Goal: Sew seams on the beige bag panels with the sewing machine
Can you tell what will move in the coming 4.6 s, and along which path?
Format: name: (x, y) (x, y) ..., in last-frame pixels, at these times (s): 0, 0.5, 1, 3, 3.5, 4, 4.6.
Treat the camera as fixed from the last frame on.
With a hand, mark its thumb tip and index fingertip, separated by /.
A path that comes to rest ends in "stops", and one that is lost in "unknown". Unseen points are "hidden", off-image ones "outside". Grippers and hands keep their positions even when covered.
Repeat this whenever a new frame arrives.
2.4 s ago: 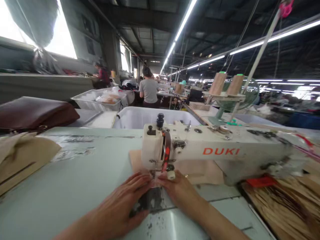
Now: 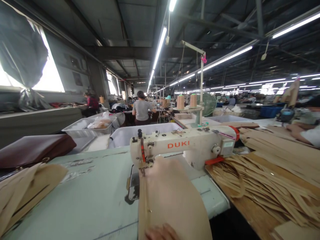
beige fabric panel with zipper: (170, 200) (173, 200) (169, 198) (163, 182) (166, 183) (165, 182) (167, 179)
right hand: (146, 239)/(142, 233) (159, 227)/outside (155, 236)/outside unknown

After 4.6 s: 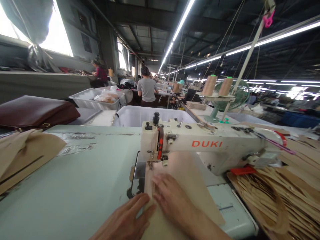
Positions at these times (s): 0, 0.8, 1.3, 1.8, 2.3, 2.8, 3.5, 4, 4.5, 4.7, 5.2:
beige fabric panel with zipper: (182, 183) hidden hidden (177, 188) (179, 176) (177, 169) (179, 167) (177, 168) (171, 178) (168, 206) (181, 194)

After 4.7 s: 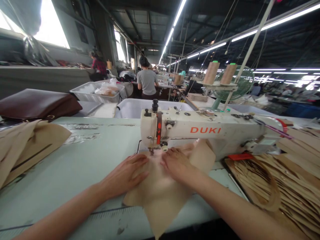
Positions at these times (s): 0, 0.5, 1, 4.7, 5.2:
beige fabric panel with zipper: (167, 187) (180, 177) (182, 173) hidden hidden
plain beige fabric panel: hidden hidden hidden (176, 180) (181, 186)
left hand: (147, 175)/(150, 163) (147, 182)/(152, 161) (147, 176)/(152, 158) unknown
right hand: (162, 163)/(163, 159) (152, 171)/(154, 159) (152, 167)/(153, 155) (200, 167)/(198, 162) (249, 165)/(249, 171)

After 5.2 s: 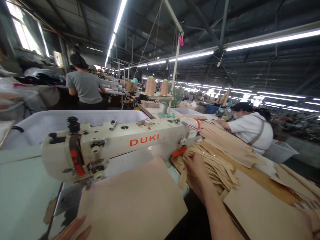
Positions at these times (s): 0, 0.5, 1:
plain beige fabric panel: (128, 208) (135, 212) (145, 201)
beige zipper strip: (183, 175) (159, 173) outside
right hand: (186, 156)/(187, 161) (157, 172)/(162, 176) (102, 199)/(102, 198)

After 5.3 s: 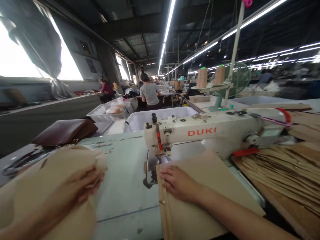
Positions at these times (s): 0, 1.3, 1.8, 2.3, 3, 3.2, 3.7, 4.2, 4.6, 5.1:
plain beige fabric panel: (207, 193) (210, 184) (209, 185) (208, 187) (206, 180) (204, 175) (200, 172) (203, 180) (208, 189) (205, 183)
beige zipper strip: (163, 203) (167, 193) (171, 202) (169, 204) (168, 196) (168, 189) (167, 187) (168, 192) (170, 197) (170, 201)
beige panel with slit: hidden (136, 193) (138, 202) (134, 208) (135, 192) (137, 183) (137, 182) (136, 203) (138, 217) (128, 219)
right hand: (164, 184)/(159, 176) (171, 189)/(163, 182) (169, 189)/(161, 178) (171, 188)/(161, 178) (168, 177)/(162, 167) (167, 173)/(162, 164) (168, 173)/(162, 163) (182, 199)/(181, 201) outside (179, 201)/(168, 199)

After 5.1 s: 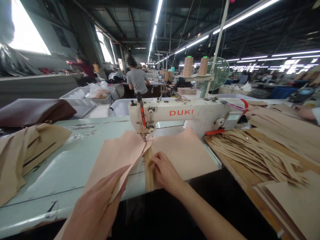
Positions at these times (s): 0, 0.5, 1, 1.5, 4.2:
plain beige fabric panel: (180, 155) (180, 155) (178, 156) (181, 154) (180, 142)
beige zipper strip: (149, 168) (149, 169) (147, 164) (149, 163) (146, 148)
beige panel with slit: (110, 175) (111, 178) (112, 177) (121, 178) (119, 155)
left hand: (122, 187)/(131, 166) (130, 187)/(139, 170) (127, 196)/(140, 177) (125, 205)/(150, 190) (144, 173)/(150, 155)
right hand: (157, 168)/(148, 167) (154, 185)/(150, 184) (153, 187)/(149, 187) (158, 186)/(158, 193) (149, 138)/(149, 137)

